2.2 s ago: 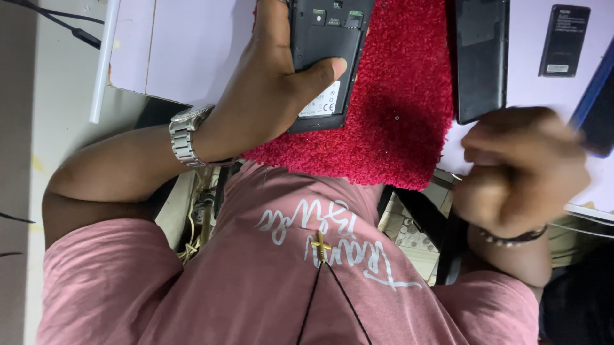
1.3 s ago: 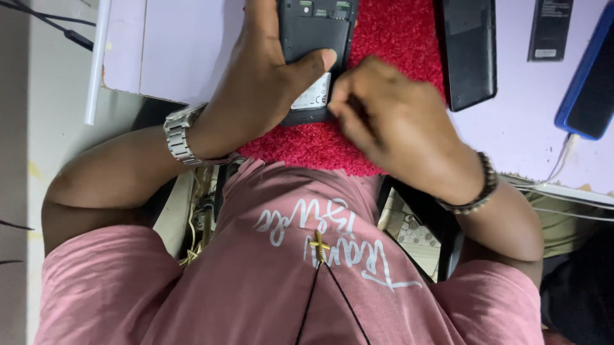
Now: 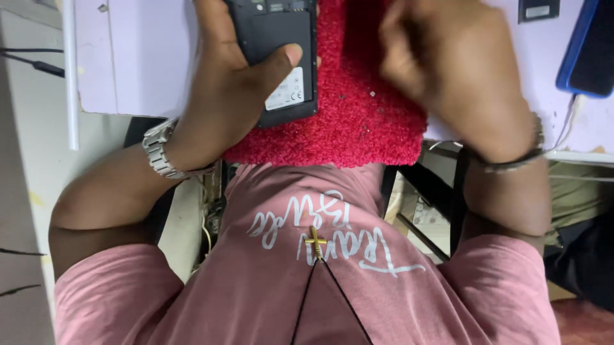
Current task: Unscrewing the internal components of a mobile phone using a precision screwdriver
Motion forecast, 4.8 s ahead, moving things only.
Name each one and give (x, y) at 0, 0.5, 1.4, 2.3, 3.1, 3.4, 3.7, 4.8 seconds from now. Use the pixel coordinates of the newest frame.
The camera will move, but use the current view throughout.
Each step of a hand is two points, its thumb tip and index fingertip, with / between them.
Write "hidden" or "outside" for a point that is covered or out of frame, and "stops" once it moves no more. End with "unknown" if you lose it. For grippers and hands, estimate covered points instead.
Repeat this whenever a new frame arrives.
black phone with exposed back: (278, 34) (276, 31) (269, 33) (273, 35) (266, 30) (262, 35) (275, 45) (275, 45)
black phone back cover: (413, 4) (413, 4) (413, 4) (413, 4) (380, 1) (372, 0) stops
green precision screwdriver: hidden hidden hidden outside (500, 31) (506, 47) (479, 84) (392, 63)
left hand: (291, 48)/outside (292, 46)/outside (284, 47)/outside (284, 52)/(245, 16) (281, 43)/outside (273, 39)/outside (288, 60)/(251, 22) (290, 58)/(250, 33)

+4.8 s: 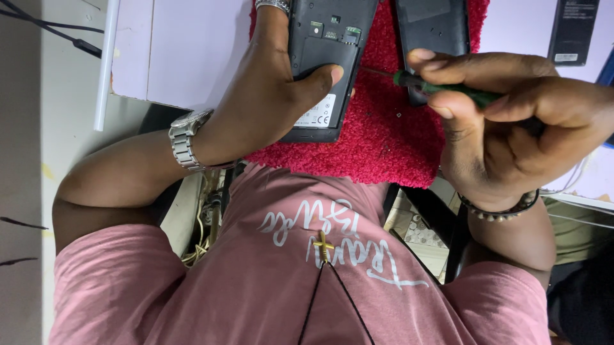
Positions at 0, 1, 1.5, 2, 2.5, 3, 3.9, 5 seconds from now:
green precision screwdriver: (449, 91) (424, 100) (440, 93) (428, 91) (437, 82) (439, 88) (434, 99) (438, 87)
left hand: (339, 70)/(303, 41) (329, 66)/(310, 9) (332, 66)/(313, 12) (330, 63)/(307, 23) (332, 60)/(303, 31) (333, 62)/outside (335, 64)/outside (335, 62)/outside
right hand: (443, 96)/(508, 109) (412, 99)/(436, 88) (417, 111)/(446, 83) (389, 107)/(440, 75) (413, 107)/(454, 57) (429, 121)/(464, 67) (440, 137)/(455, 77) (433, 97)/(444, 63)

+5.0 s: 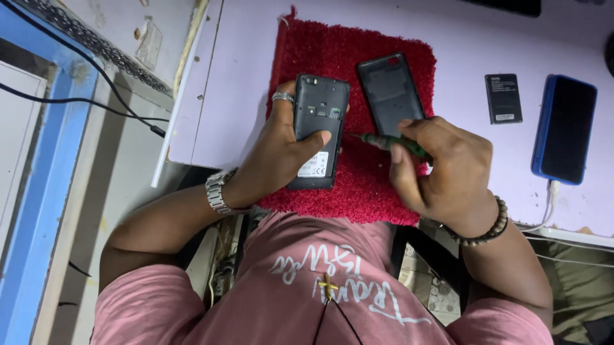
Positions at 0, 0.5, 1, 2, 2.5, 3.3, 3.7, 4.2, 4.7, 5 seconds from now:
black phone with exposed back: (317, 130) (318, 131) (318, 130) (319, 132) (309, 129) (277, 121) stops
green precision screwdriver: (398, 146) (397, 140) hidden hidden hidden (330, 199) (324, 197) (330, 192) (339, 191) (338, 184)
left hand: (326, 134)/(311, 88) (327, 136)/(310, 88) (327, 137)/(312, 89) (331, 141)/(320, 93) (319, 130)/(309, 86) (229, 90)/(303, 97) (232, 97)/(304, 96) (233, 94)/(304, 95) (234, 99)/(306, 96) (235, 101)/(305, 95)
right hand: (395, 152)/(401, 130) (415, 141)/(412, 126) (435, 155)/(416, 140) (387, 129)/(390, 118) (428, 104)/(428, 102) (347, 215)/(381, 222) (345, 216)/(380, 220) (343, 205)/(380, 213) (343, 204)/(351, 195) (344, 203)/(358, 172)

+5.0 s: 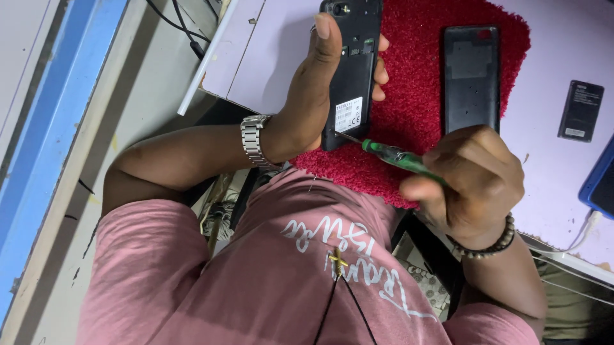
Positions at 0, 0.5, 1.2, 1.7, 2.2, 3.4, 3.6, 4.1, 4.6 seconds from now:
black phone with exposed back: (352, 71) (352, 70) (352, 71) (354, 71) (354, 71) (471, 140) (487, 127) (438, 93) (383, 78)
green precision screwdriver: (403, 160) (408, 162) (415, 162) (404, 167) (410, 165) outside outside outside hidden
left hand: (319, 29)/(387, 46) (307, 23)/(394, 41) (310, 21)/(392, 45) (314, 21)/(392, 47) (318, 24)/(391, 47) (499, 67)/(526, 132) (538, 61)/(540, 107) (451, 33)/(486, 59) (369, 13)/(425, 39)
right hand: (405, 182)/(431, 152) (431, 185)/(437, 172) (426, 189)/(443, 160) (415, 189)/(436, 181) (428, 182)/(435, 168) outside outside outside/(613, 114) (494, 113)/(498, 80)

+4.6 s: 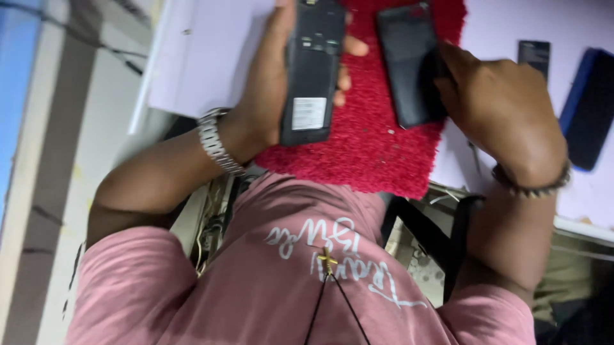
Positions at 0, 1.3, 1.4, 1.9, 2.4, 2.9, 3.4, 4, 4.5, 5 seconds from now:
black phone back cover: (413, 65) (400, 107) stops
left hand: (282, 4)/(349, 22) (277, 8)/outside (276, 7)/outside (269, 7)/(346, 0) (271, 8)/outside (275, 7)/outside stops
right hand: (441, 85)/(440, 53) (382, 143)/(393, 144) (380, 138)/(390, 142) (354, 155)/(384, 149) (381, 144)/(390, 99) (385, 167)/(399, 135) (387, 154)/(406, 106) (387, 156)/(398, 119) (398, 148)/(418, 114) (393, 151)/(410, 116)

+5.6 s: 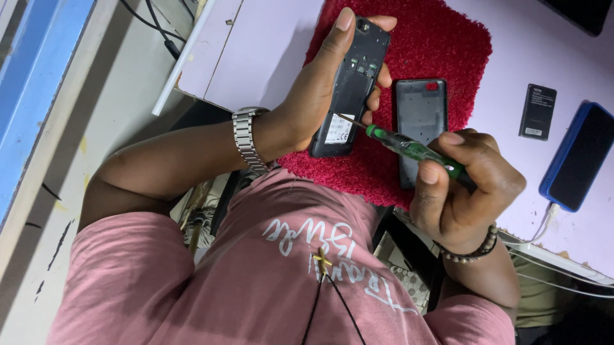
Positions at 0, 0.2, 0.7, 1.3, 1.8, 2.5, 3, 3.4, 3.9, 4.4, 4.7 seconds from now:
black phone with exposed back: (351, 86) (350, 87) (359, 88) (389, 143) (391, 154) (361, 119) (360, 131) (359, 134) stops
green precision screwdriver: (410, 149) (407, 148) (458, 149) (519, 147) (533, 172) (450, 165) (445, 160) (440, 162) (428, 162) (440, 169) (452, 164)
left hand: (343, 17)/(396, 23) (344, 17)/(396, 23) (348, 24)/(387, 14) (396, 79)/(436, 154) (402, 92)/(443, 145) (338, 51)/(411, 65) (367, 55)/(425, 92) (378, 63)/(427, 105) (383, 65)/(421, 108) (391, 72)/(428, 117) (390, 72)/(427, 116)
right hand: (432, 171)/(450, 141) (429, 171)/(447, 141) (489, 165)/(507, 141) (551, 138)/(554, 120) (560, 170)/(569, 148) (481, 188)/(491, 173) (476, 183)/(488, 168) (467, 185)/(480, 173) (446, 195)/(474, 182) (456, 193)/(480, 185) (478, 191)/(488, 176)

